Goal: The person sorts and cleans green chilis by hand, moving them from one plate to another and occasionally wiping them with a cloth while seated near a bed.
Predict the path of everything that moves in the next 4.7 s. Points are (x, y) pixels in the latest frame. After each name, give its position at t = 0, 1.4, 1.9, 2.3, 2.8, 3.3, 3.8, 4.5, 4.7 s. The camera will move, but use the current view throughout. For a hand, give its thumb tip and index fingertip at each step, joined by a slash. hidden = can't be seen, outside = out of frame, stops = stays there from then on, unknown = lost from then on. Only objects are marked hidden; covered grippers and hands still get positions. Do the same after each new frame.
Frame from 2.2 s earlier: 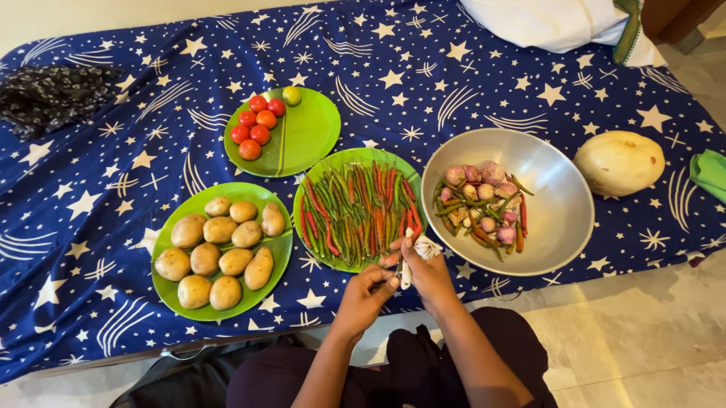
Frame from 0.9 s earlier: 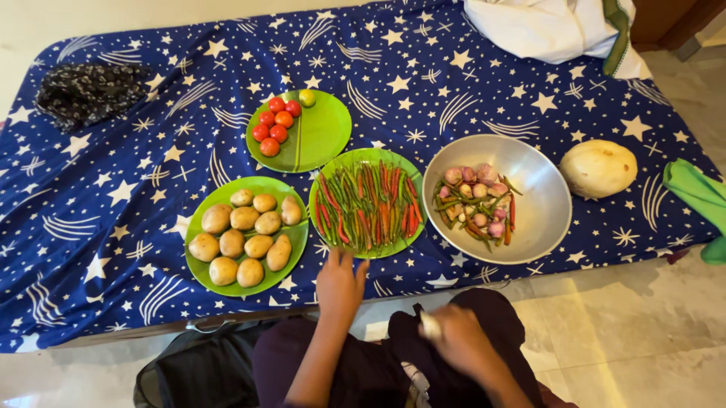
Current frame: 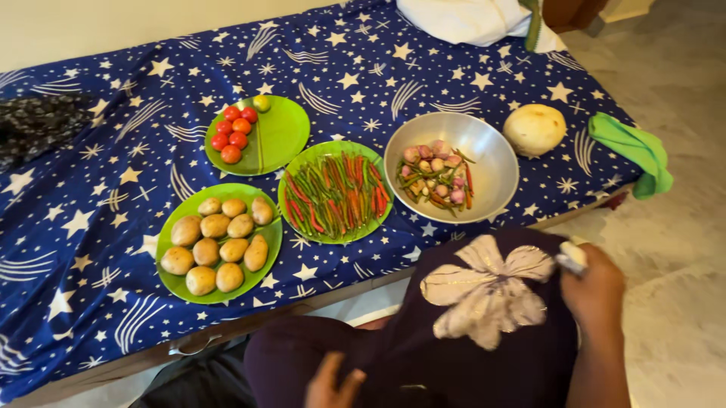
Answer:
small white wiping cloth: (571, 257) (429, 165) (439, 174) (379, 243) (383, 229) (381, 230) (389, 229) (376, 237) (379, 236)
left hand: (359, 375)/(339, 354) (390, 260)/(390, 258) (394, 253)/(399, 254) (367, 242)/(376, 237) (368, 239)/(371, 231) (371, 240)/(373, 241) (377, 245)/(379, 246) (368, 242)/(377, 238) (373, 248)/(380, 241)
right hand: (569, 262)/(575, 256) (434, 176)/(429, 161) (431, 175)/(435, 161) (371, 241)/(368, 225) (372, 229)/(378, 213) (370, 222)/(361, 225) (384, 215)/(375, 216) (370, 230)/(361, 222) (373, 228)/(365, 224)

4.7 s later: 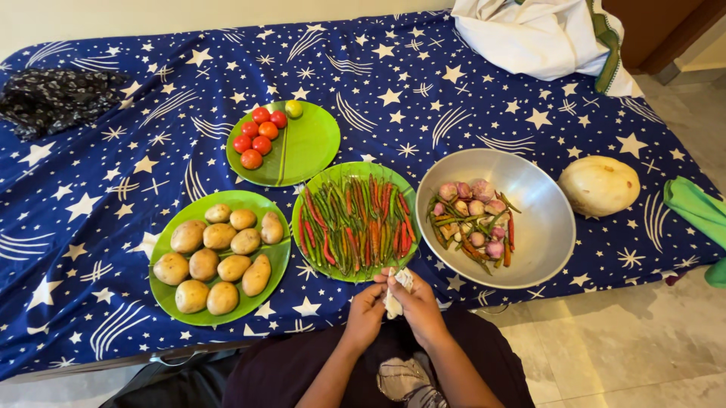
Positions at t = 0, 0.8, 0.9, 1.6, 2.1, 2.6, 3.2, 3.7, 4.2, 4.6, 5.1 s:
small white wiping cloth: (397, 289) (418, 264) (419, 265) (396, 266) (391, 285) (403, 276) (401, 276) (396, 280) (397, 282) (397, 280) hidden
green chili: hidden (400, 287) (401, 285) (369, 261) (379, 277) (387, 282) (378, 272) (320, 267) hidden hidden hidden
left hand: (388, 297)/(397, 290) (401, 294)/(405, 301) (401, 295)/(405, 302) (366, 278)/(376, 282) (374, 289)/(379, 296) (380, 294)/(381, 306) (386, 294)/(379, 271) (335, 257)/(339, 258) (317, 190)/(312, 187) (336, 183)/(332, 180) (449, 219)/(449, 221)
right hand: (392, 279)/(383, 271) (412, 254)/(405, 250) (413, 255)/(405, 252) (394, 255)/(378, 250) (379, 274)/(369, 272) (398, 263)/(387, 263) (398, 261)/(385, 260) (391, 265)/(379, 266) (390, 266)/(379, 269) (391, 264)/(380, 267) (399, 262)/(387, 262)

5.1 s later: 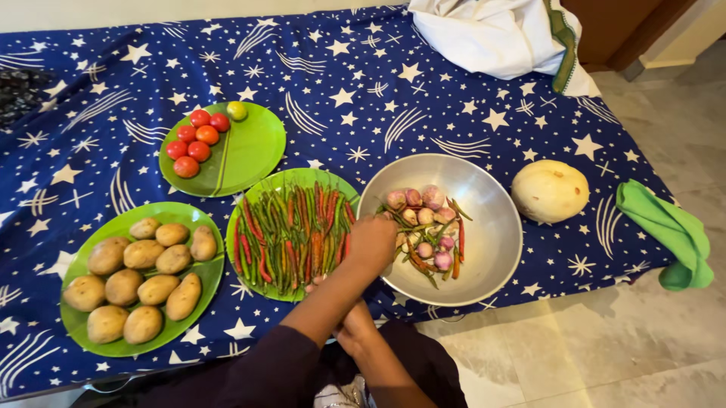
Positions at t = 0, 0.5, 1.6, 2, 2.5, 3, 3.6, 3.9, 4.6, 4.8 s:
small white wiping cloth: hidden hidden (328, 295) (325, 299) (347, 284) (349, 287) (362, 279) (318, 305) (341, 291) (344, 291)
green chili: hidden hidden (298, 298) (303, 297) (327, 300) (326, 302) (300, 296) (304, 295) (316, 305) (318, 304)
left hand: (388, 234)/(388, 235) (390, 239)/(392, 233) (307, 302)/(301, 296) (309, 302)/(306, 295) (322, 306)/(325, 295) (317, 316)/(313, 309) (296, 308)/(295, 308) (297, 303)/(301, 296) (304, 319)/(303, 318) (302, 320)/(303, 320)
right hand: (330, 282)/(319, 282) (337, 278)/(326, 278) (325, 281)/(310, 276) (328, 283)/(312, 269) (346, 271)/(334, 270) (344, 273)/(333, 272) (361, 265)/(347, 262) (325, 287)/(307, 276) (332, 282)/(327, 278) (336, 280)/(330, 275)

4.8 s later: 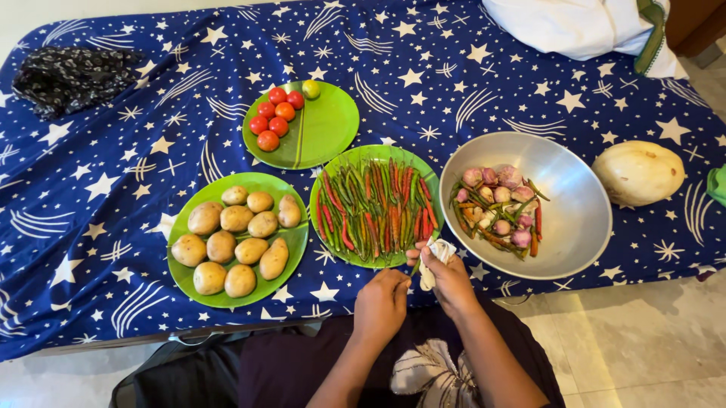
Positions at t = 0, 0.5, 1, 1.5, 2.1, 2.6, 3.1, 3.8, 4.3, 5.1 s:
small white wiping cloth: (434, 260) (442, 256) (413, 280) (455, 268) (449, 270) (447, 267) (432, 294) hidden hidden (416, 274)
left hand: (406, 281)/(406, 282) (402, 281)/(399, 282) (400, 280)/(396, 278) (405, 275)/(402, 278) (412, 229)/(409, 230) (421, 235)/(415, 234) (481, 217)/(475, 216) (516, 217)/(525, 212) (486, 217)/(488, 211) (394, 259)/(396, 252)
right hand: (427, 249)/(418, 245) (433, 247)/(424, 242) (403, 268)/(390, 266) (454, 251)/(442, 251) (444, 255)/(432, 256) (442, 253)/(429, 254) (428, 258)/(420, 263) (434, 256)/(423, 254) (426, 255)/(418, 256) (409, 257)/(395, 247)

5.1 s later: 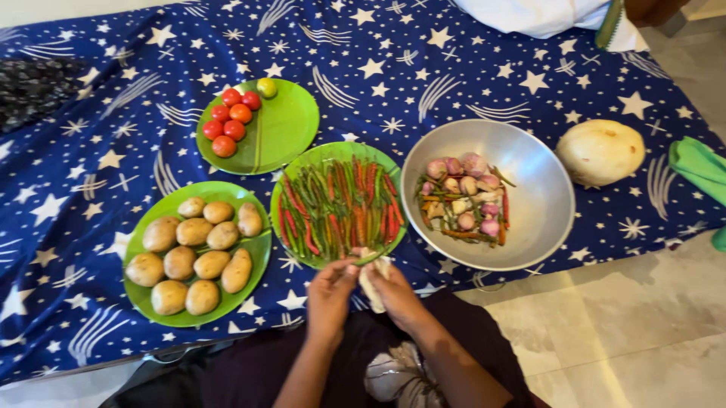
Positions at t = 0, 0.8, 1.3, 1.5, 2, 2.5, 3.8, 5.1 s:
small white wiping cloth: (375, 281) (377, 278) (390, 273) (407, 260) (384, 286) (386, 291) (391, 264) (397, 265)
green chili: (368, 258) (361, 271) (372, 276) (383, 271) (373, 272) hidden (350, 274) hidden
left hand: (351, 268)/(354, 260) (365, 278)/(362, 275) (369, 285)/(363, 283) (370, 289)/(366, 288) (368, 287)/(371, 285) (370, 297)/(368, 299) (338, 289)/(338, 290) (346, 148)/(348, 146)
right hand: (366, 265)/(354, 254) (368, 264)/(355, 261) (387, 255)/(376, 259) (406, 242)/(395, 248) (375, 274)/(368, 266) (379, 276)/(369, 281) (386, 248)/(376, 251) (389, 248)/(380, 251)

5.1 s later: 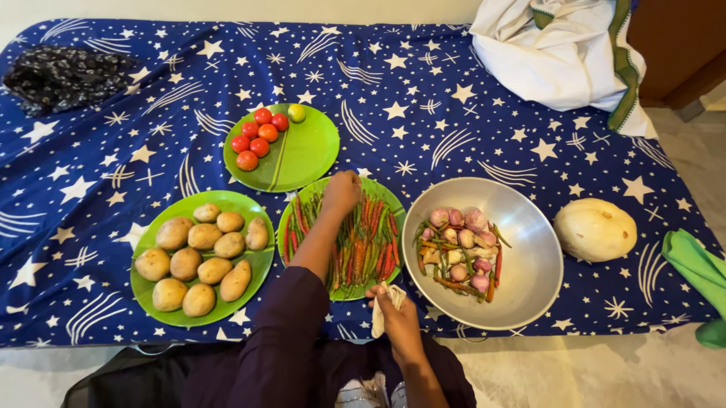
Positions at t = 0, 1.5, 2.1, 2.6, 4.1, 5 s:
small white wiping cloth: (386, 307) hidden (379, 327) (364, 316) (370, 310) (372, 314)
green chili: hidden hidden (446, 261) (347, 302) (367, 289) (361, 303)
left hand: (356, 183)/(359, 182) (455, 255)/(457, 249) (434, 265)/(434, 254) (340, 311)/(340, 302) (352, 308)/(358, 295) (347, 313)/(351, 308)
right hand: (381, 290)/(372, 290) (385, 292)/(381, 289) (382, 290)/(374, 288) (363, 299)/(354, 283) (365, 297)/(364, 275) (368, 296)/(360, 295)

